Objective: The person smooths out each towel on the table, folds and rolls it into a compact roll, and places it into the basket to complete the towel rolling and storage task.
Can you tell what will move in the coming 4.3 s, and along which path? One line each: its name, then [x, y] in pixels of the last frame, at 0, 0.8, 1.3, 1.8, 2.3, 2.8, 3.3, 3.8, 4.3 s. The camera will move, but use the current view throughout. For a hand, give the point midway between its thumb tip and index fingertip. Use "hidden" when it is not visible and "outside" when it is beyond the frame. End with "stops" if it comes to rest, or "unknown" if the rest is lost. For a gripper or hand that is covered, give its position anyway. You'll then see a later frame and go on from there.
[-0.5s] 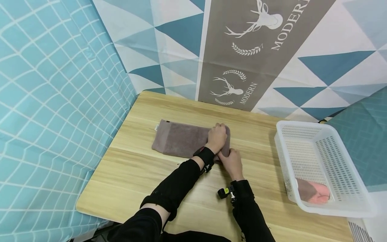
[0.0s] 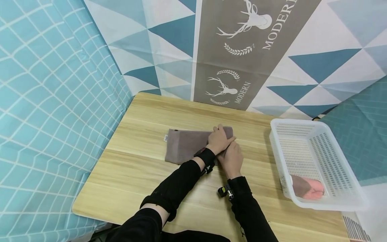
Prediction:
gray-brown towel: [198, 144] [205, 145] [197, 144] [202, 143] [205, 142] [206, 141] [204, 143] [209, 148] [211, 150]
left hand: [225, 133] [211, 138] [206, 133] [218, 135] [213, 138] [205, 134] [206, 129] [206, 134] [205, 139]
right hand: [220, 149] [218, 151] [210, 150] [215, 150] [212, 147] [207, 145] [203, 143] [212, 142] [210, 150]

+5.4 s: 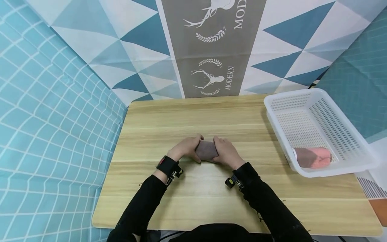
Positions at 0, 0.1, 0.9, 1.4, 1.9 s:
gray-brown towel: [207, 150] [207, 150] [248, 126] [300, 124] hidden
left hand: [199, 152] [200, 153] [240, 129] [291, 125] unknown
right hand: [210, 154] [210, 153] [252, 128] [311, 125] unknown

